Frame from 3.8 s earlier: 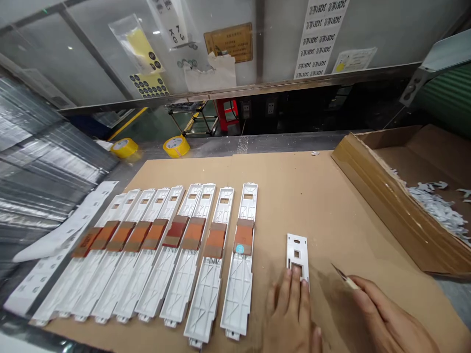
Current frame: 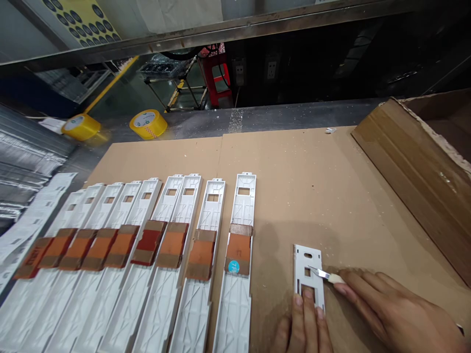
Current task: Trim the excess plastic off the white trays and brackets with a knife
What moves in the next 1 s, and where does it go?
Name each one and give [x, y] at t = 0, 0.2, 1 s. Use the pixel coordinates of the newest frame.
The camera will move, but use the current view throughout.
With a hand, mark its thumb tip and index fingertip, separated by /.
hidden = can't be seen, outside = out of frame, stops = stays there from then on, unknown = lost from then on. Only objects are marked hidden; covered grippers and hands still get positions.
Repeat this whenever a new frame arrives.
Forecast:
right hand: [344, 291]/[338, 280] [348, 293]/[338, 279] [362, 297]/[336, 279]

